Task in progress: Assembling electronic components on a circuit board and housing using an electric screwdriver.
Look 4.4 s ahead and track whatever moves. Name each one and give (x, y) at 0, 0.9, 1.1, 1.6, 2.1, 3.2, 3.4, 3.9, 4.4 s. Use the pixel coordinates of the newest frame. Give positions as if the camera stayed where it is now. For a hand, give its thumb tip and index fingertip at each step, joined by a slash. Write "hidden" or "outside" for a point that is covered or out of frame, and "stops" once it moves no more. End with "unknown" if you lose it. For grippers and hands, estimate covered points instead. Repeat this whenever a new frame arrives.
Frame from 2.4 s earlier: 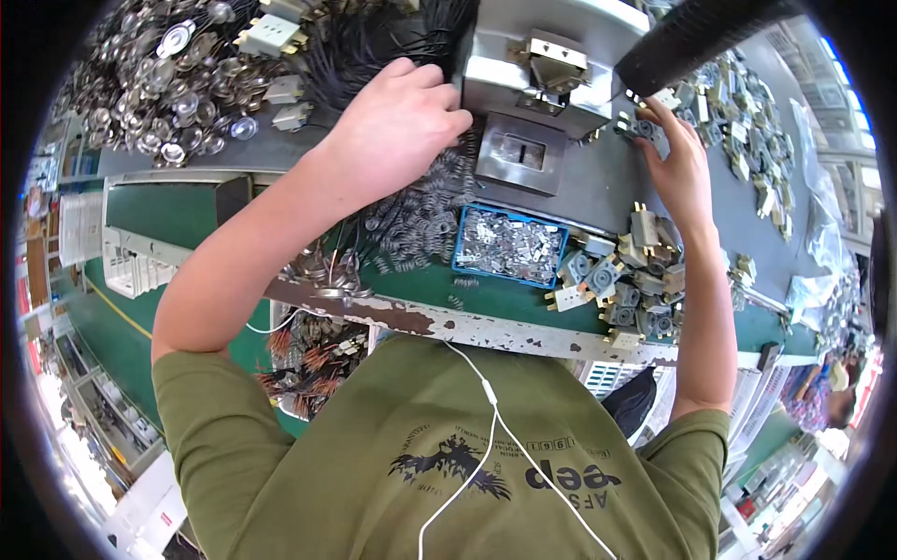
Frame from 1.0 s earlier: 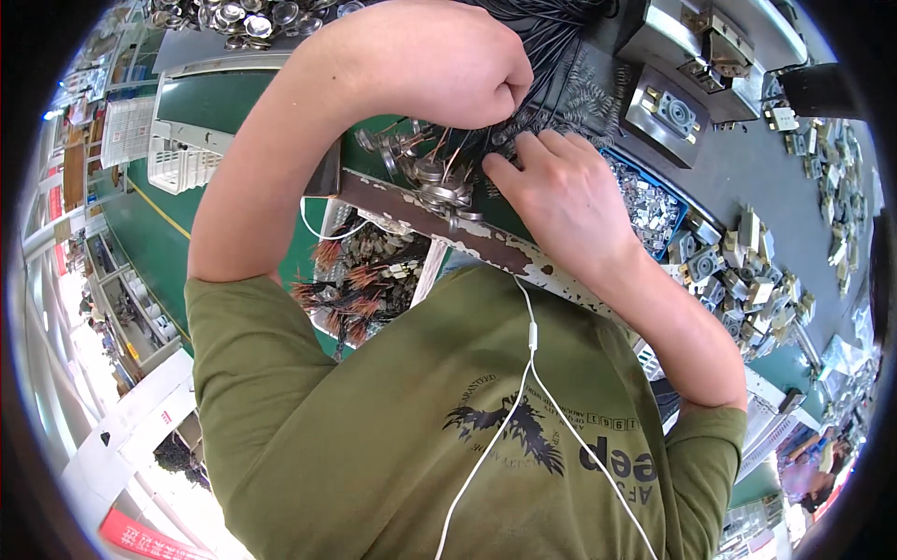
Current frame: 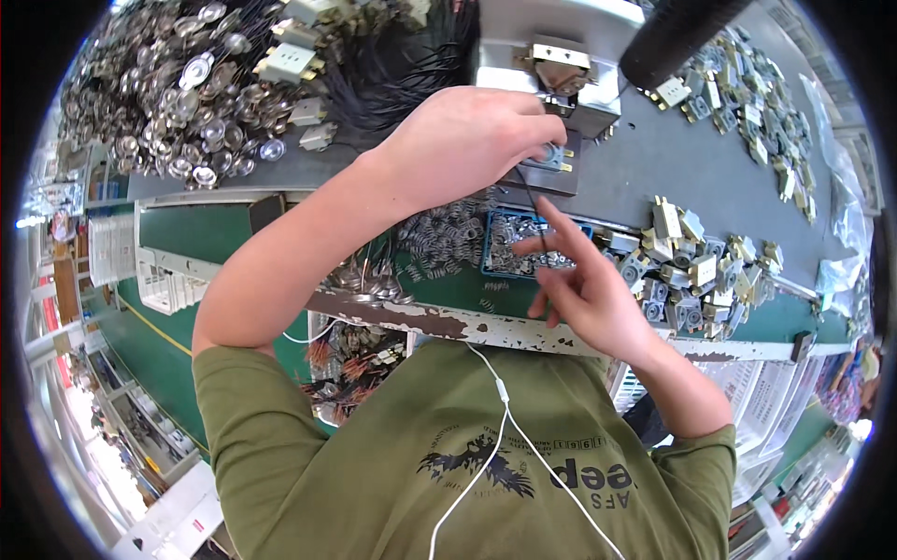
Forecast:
round metal capsule with black lead: (549, 273) (621, 210) (634, 220) (622, 199) (597, 181) (606, 193) (573, 207) (547, 248) (545, 153)
left hand: (539, 158)/(542, 140) (514, 186)/(517, 172) (547, 203)/(548, 190) (531, 198)/(544, 181) (522, 189)/(524, 171) (542, 213)/(524, 197) (530, 207)/(525, 191) (517, 242)/(541, 224) (527, 168)/(547, 143)
right hand: (548, 278)/(538, 200) (595, 227)/(600, 176) (606, 223)/(624, 163) (612, 205)/(611, 171) (618, 182)/(590, 146) (589, 210)/(600, 158) (577, 213)/(569, 175) (615, 201)/(612, 153) unknown

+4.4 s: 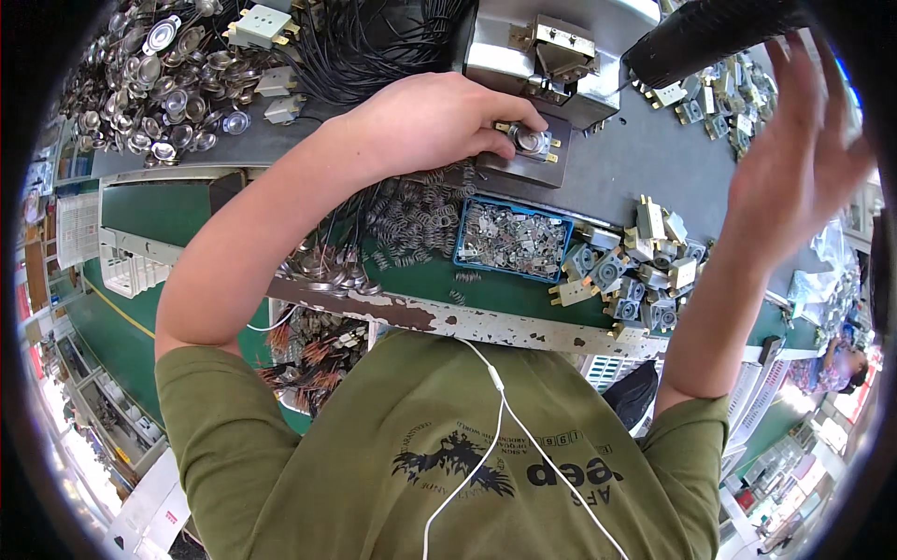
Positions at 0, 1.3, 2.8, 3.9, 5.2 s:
black electric screwdriver: (708, 34) (730, 23) (707, 57) (702, 113) (723, 9)
left hand: (506, 153)/(529, 129) (511, 155)/(523, 129) (513, 155)/(519, 127) (525, 166)/(535, 142) (505, 245)/(508, 237)

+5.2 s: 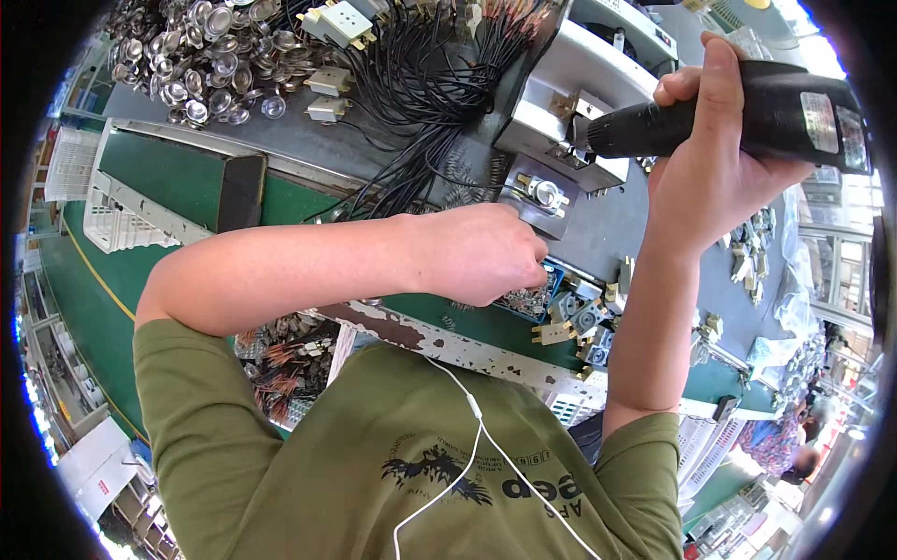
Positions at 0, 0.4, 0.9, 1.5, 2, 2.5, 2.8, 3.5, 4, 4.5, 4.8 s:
black electric screwdriver: (736, 119) (735, 109) (726, 122) (707, 170) (687, 127) (657, 101) (676, 115) (691, 135) (703, 167) stops
left hand: (503, 282)/(507, 275) (501, 272)/(507, 268) (516, 223)/(518, 218) (515, 202)/(516, 191) (509, 196)/(516, 191) (507, 198)/(513, 193) (510, 198)/(513, 192) (509, 201)/(516, 191) (532, 215)/(516, 190) (536, 211)/(526, 192) (537, 211)/(524, 194)
right hand: (712, 50)/(764, 74) (707, 43)/(753, 55) (721, 57)/(719, 49) (690, 94)/(698, 83) (619, 81)/(652, 70) (597, 62)/(630, 50) (645, 88)/(661, 65) (729, 91)/(720, 68) (727, 116)/(715, 93) (720, 123)/(702, 96) (708, 128)/(685, 91)

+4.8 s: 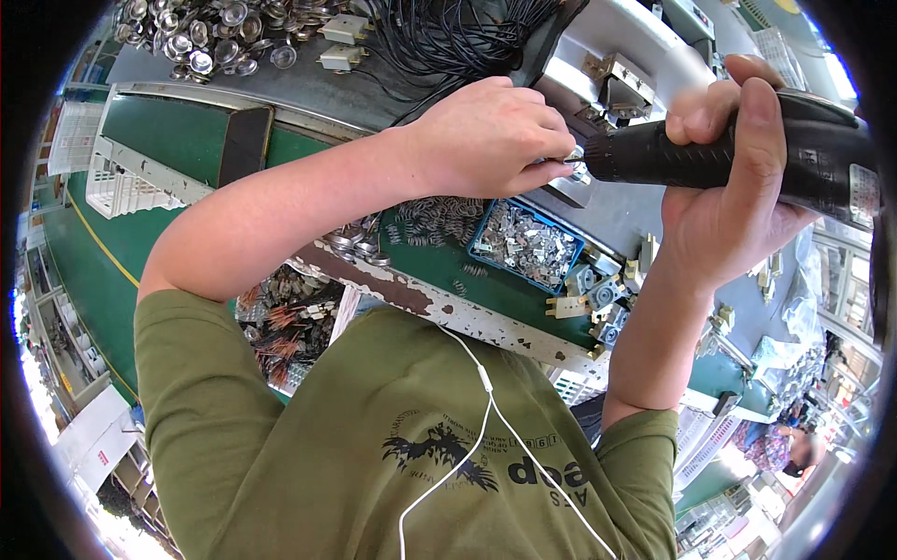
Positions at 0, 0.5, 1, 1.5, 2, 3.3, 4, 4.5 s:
black electric screwdriver: (743, 154) (737, 122) (659, 75) (703, 90) (758, 147) (664, 115) stops
grey and white switch housing: (577, 167) (577, 167) (577, 167) (577, 167) (576, 167) (358, 7) stops
left hand: (563, 177)/(549, 158) (536, 163)/(542, 153) (544, 161)/(543, 146) (542, 164)/(544, 140) (555, 171)/(575, 147) (494, 166)/(497, 166) (507, 206)/(509, 198) (587, 224)/(604, 211)
right hand: (762, 105)/(738, 65) (705, 53)/(717, 45) outside (624, 29)/(653, 21) (765, 100)/(795, 75) (616, 203)/(613, 186) (622, 201)/(630, 194) (622, 225)/(611, 217)

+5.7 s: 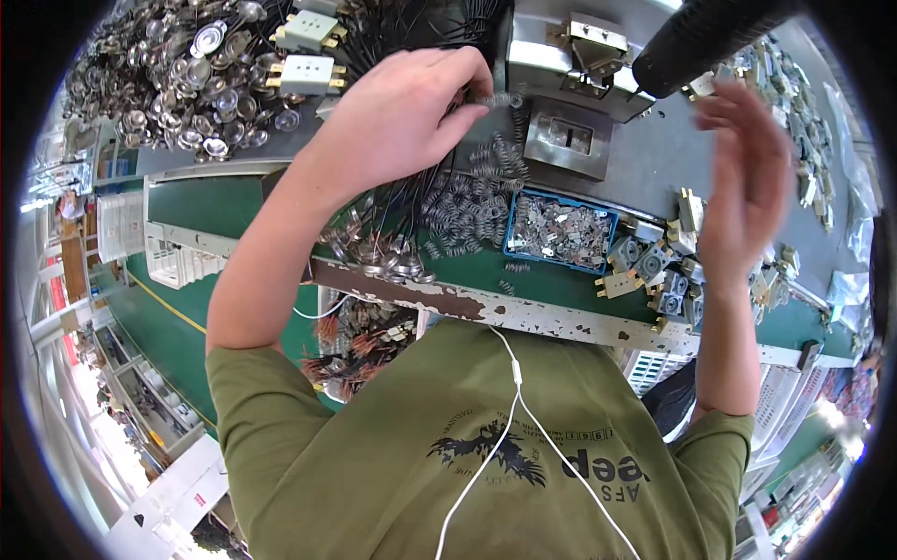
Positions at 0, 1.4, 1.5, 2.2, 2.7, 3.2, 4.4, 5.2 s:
grey and white switch housing: hidden (723, 200) (726, 205) (577, 135) (572, 127) (580, 139) stops
round metal capsule with black lead: hidden hidden hidden hidden hidden (541, 201) (609, 212) (658, 207)
left hand: (475, 113)/(480, 91) (448, 86)/(443, 64) (444, 86)/(440, 65) (426, 98)/(436, 77) (404, 181)/(374, 172) (458, 125)/(458, 114) (568, 143)/(565, 129) (580, 191)/(582, 167)
right hand: (714, 127)/(719, 79) (719, 202)/(734, 149) (727, 211)/(737, 151) (592, 154)/(605, 137) (590, 146)/(588, 122) (540, 229)/(515, 188) (600, 222)/(595, 188) (640, 222)/(640, 180)

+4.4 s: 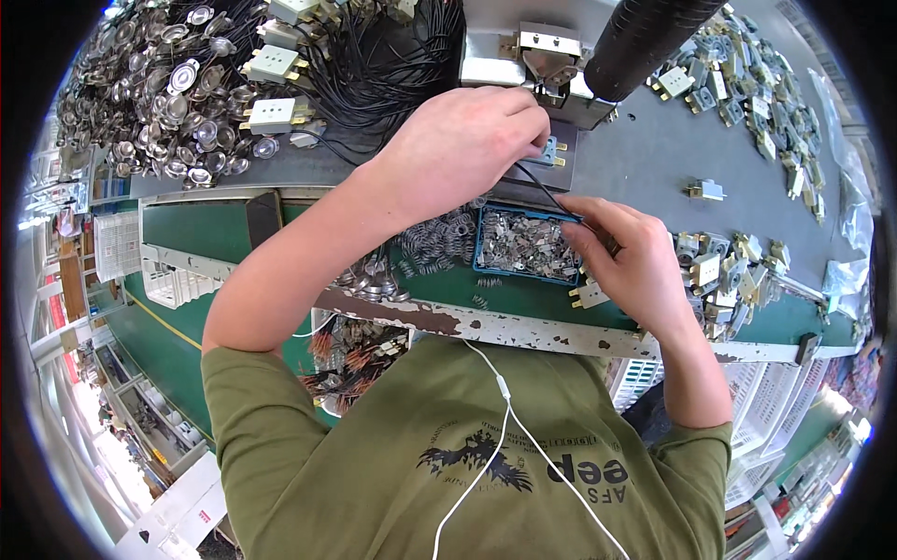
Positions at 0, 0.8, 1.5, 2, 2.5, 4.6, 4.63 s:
black electric screwdriver: (648, 34) (648, 34) (648, 34) (648, 34) (648, 34) (705, 5) (705, 4)
round metal capsule with black lead: (577, 221) (626, 213) (585, 163) (596, 150) (550, 189) (547, 150) (547, 149)
left hand: (531, 154)/(527, 141) (542, 203)/(543, 179) (503, 170)/(505, 150) (499, 161)/(519, 150) (522, 193)/(506, 170) (533, 167)/(520, 140) (533, 166)/(521, 139)
right hand: (570, 232)/(563, 198) (611, 230)/(609, 187) (600, 166)/(569, 138) (616, 155)/(586, 137) (562, 200)/(558, 157) unknown

